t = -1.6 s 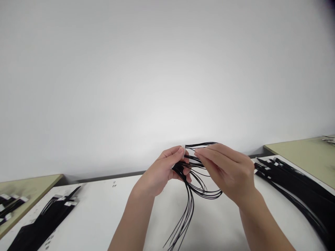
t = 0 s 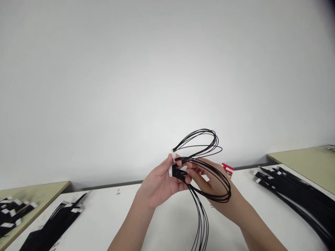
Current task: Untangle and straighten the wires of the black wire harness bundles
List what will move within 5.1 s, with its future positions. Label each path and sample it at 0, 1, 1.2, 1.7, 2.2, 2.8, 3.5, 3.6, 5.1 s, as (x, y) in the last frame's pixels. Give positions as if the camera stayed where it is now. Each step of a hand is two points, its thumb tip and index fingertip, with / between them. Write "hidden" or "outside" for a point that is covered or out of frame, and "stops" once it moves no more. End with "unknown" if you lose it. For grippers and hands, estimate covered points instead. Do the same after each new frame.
black wire harness with white connectors: (194, 160) (186, 158) (185, 150) (186, 151) (187, 151) (192, 169) (192, 171) (192, 170) (190, 168)
left hand: (172, 154)/(178, 167) (171, 149)/(175, 157) (169, 146)/(174, 152) unknown
right hand: (191, 170)/(191, 181) (230, 138)/(225, 137) (231, 136)/(228, 138) unknown

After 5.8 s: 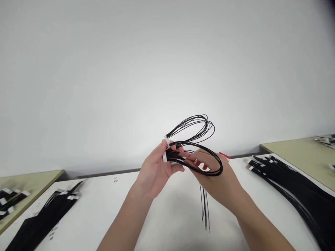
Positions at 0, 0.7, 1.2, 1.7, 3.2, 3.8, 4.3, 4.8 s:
black wire harness with white connectors: (188, 144) (191, 145) (193, 153) (193, 152) (192, 146) (196, 148) (201, 152) (193, 148)
left hand: (167, 140)/(175, 149) (169, 140)/(176, 150) (176, 142)/(180, 154) (177, 143)/(181, 153) (169, 138)/(175, 150) (172, 141)/(179, 154) (180, 145)/(187, 156) (174, 140)/(180, 148)
right hand: (190, 163)/(186, 163) (230, 139)/(227, 146) (251, 140)/(245, 143) (211, 151)/(214, 157) (224, 134)/(222, 136) (188, 160)/(184, 160) unknown

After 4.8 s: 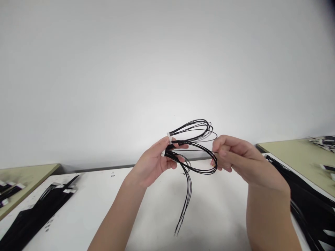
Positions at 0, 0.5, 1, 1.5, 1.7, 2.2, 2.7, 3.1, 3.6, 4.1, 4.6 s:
black wire harness with white connectors: (189, 144) (189, 147) (190, 152) (190, 153) (191, 155) (190, 150) (187, 139) (188, 139) (189, 139) (189, 146) (189, 148)
left hand: (171, 136)/(177, 144) (172, 137)/(176, 147) (175, 139)/(178, 151) (176, 141)/(179, 153) (179, 143)/(181, 156) (176, 139)/(179, 151) (164, 134)/(171, 141) (165, 135)/(172, 143) (167, 136)/(175, 144) (172, 138)/(176, 148) (174, 138)/(178, 150)
right hand: (217, 149)/(214, 154) (239, 137)/(232, 138) (209, 151)/(205, 152) (206, 150)/(199, 151) (200, 152)/(196, 153) (200, 146)/(200, 141) (189, 153)/(191, 160) (186, 160)/(183, 162) (193, 152)/(196, 153) (239, 131)/(231, 132) (213, 146)/(211, 151)

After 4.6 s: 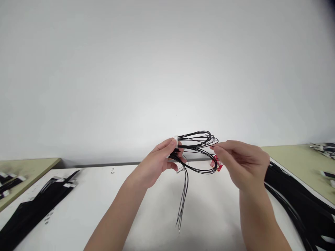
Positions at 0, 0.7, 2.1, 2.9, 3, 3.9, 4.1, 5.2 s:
left hand: (178, 139)/(181, 151) (181, 143)/(186, 152) (184, 146)/(183, 160) (183, 142)/(186, 153) (179, 139)/(182, 150) (168, 135)/(176, 148) (171, 136)/(180, 150) (174, 138)/(178, 147)
right hand: (217, 149)/(215, 153) (206, 152)/(207, 160) (208, 152)/(209, 165) (208, 150)/(207, 146) (212, 147)/(213, 142) (191, 158)/(188, 161) (188, 162)/(183, 160) (248, 131)/(245, 129)

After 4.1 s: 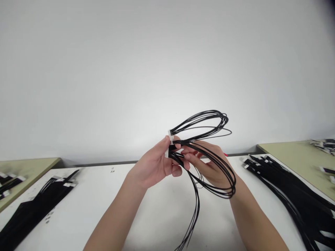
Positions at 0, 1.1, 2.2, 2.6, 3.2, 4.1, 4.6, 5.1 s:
black wire harness with white connectors: (196, 144) (192, 145) (193, 152) stops
left hand: (169, 134)/(179, 147) (173, 136)/(177, 145) (181, 140)/(184, 152) (181, 139)/(184, 151) (180, 140)/(183, 152) (182, 141)/(186, 154) stops
right hand: (187, 160)/(182, 158) (248, 127)/(244, 125) (207, 149)/(202, 150) (207, 151)/(201, 152) (206, 152)/(201, 154) (203, 148)/(200, 150) (203, 147)/(200, 151) (201, 148)/(200, 154)

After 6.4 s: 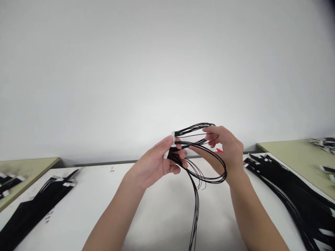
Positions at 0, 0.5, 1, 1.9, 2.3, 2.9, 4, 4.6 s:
left hand: (174, 136)/(178, 147) (169, 134)/(178, 144) (174, 137)/(188, 144) (170, 134)/(181, 144) (171, 134)/(177, 144) (170, 133)/(175, 144) (177, 137)/(180, 150) (178, 137)/(181, 150)
right hand: (196, 145)/(203, 131) (190, 153)/(194, 156) (185, 154)/(181, 154) (187, 149)/(183, 149) (202, 146)/(203, 147) (248, 122)/(234, 127) (209, 150)/(214, 161) (207, 150)/(214, 162)

